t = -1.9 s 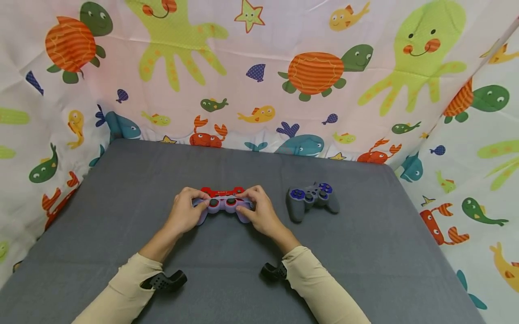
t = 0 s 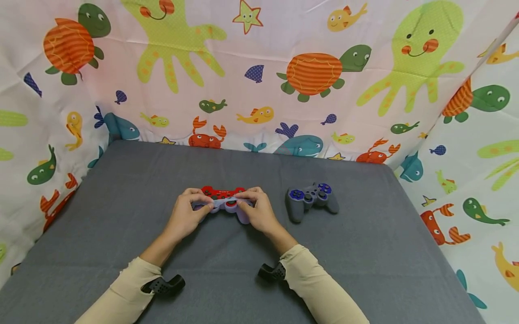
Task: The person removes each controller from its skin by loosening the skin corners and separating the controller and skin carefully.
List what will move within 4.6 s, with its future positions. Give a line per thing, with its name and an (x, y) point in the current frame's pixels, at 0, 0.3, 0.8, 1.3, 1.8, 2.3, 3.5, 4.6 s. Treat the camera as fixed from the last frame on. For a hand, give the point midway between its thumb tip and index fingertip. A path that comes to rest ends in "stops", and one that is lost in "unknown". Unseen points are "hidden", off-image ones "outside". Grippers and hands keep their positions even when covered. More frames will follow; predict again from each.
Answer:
translucent pale blue controller skin: (223, 205) (223, 204) (223, 205) (222, 206) (223, 207) (222, 207) (220, 194) (221, 196)
left hand: (216, 204) (217, 203) (216, 203) (216, 202) (215, 202) (209, 197) (203, 195) (202, 196)
right hand: (238, 198) (238, 196) (239, 198) (238, 202) (238, 202) (242, 198) (249, 198) (246, 200)

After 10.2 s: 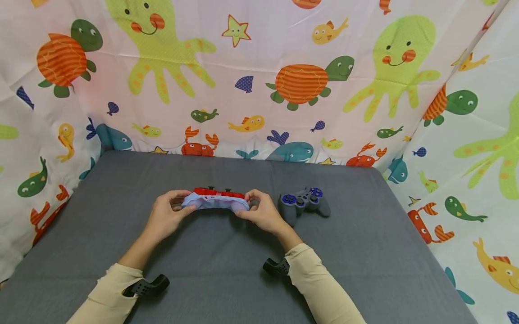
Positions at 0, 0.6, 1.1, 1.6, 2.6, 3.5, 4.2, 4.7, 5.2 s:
red game controller: (219, 193) (217, 196) (218, 198) (218, 198) (214, 202) stops
translucent pale blue controller skin: (216, 202) (215, 206) (218, 210) (234, 220) (234, 223) (234, 222) (233, 224) (233, 222) (236, 228)
left hand: (195, 199) (194, 206) (202, 213) (203, 212) (194, 195) (200, 202) stops

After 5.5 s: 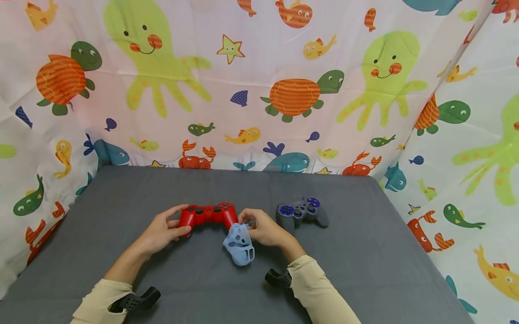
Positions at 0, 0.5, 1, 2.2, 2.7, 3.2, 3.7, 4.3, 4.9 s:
red game controller: (208, 214) (207, 216) (208, 214) (180, 206) (177, 206) stops
translucent pale blue controller skin: (239, 244) (249, 243) (249, 242) (248, 242) (248, 242) (247, 241) (245, 232) (244, 213) (234, 210)
left hand: (194, 214) (194, 214) (193, 214) (163, 206) (163, 204) (163, 205) (165, 198) (212, 201) (232, 213)
right hand: (243, 227) (252, 228) (251, 230) (250, 229) (250, 229) (249, 228) (250, 220) (254, 204) (247, 205)

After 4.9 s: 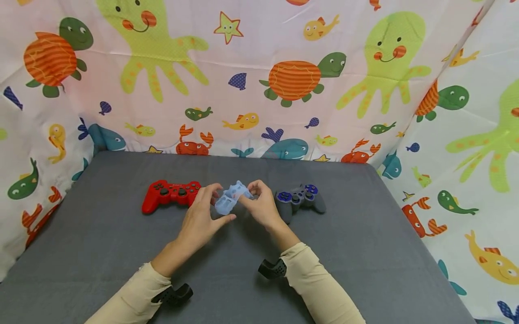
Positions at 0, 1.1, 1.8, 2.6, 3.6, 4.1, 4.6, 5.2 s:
translucent pale blue controller skin: (232, 197) (224, 191) (220, 197) (220, 193) (214, 199) (215, 198) (210, 210) (194, 221)
left hand: (231, 200) (208, 189) (206, 190) (202, 189) (196, 191) (200, 192) (193, 200) (177, 213)
right hand: (245, 192) (249, 187) (243, 195) (250, 188) (240, 193) (241, 190) (238, 203) (223, 216)

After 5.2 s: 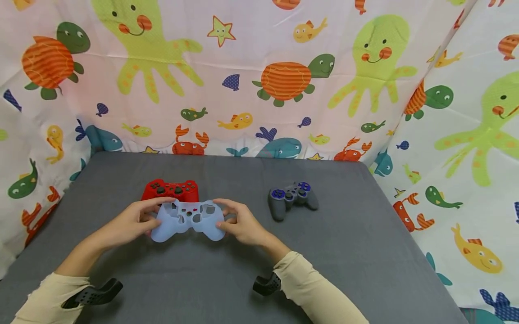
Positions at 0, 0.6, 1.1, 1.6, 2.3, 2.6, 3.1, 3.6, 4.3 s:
translucent pale blue controller skin: (189, 218) (168, 231) (154, 235) (139, 239) (117, 240) (106, 242) (93, 243) (80, 243) (82, 246)
left hand: (173, 210) (153, 220) (139, 224) (126, 227) (105, 225) (95, 227) (82, 230) (71, 232) (70, 233)
right hand: (218, 213) (198, 228) (185, 231) (171, 234) (151, 236) (142, 238) (126, 242) (115, 241) (118, 242)

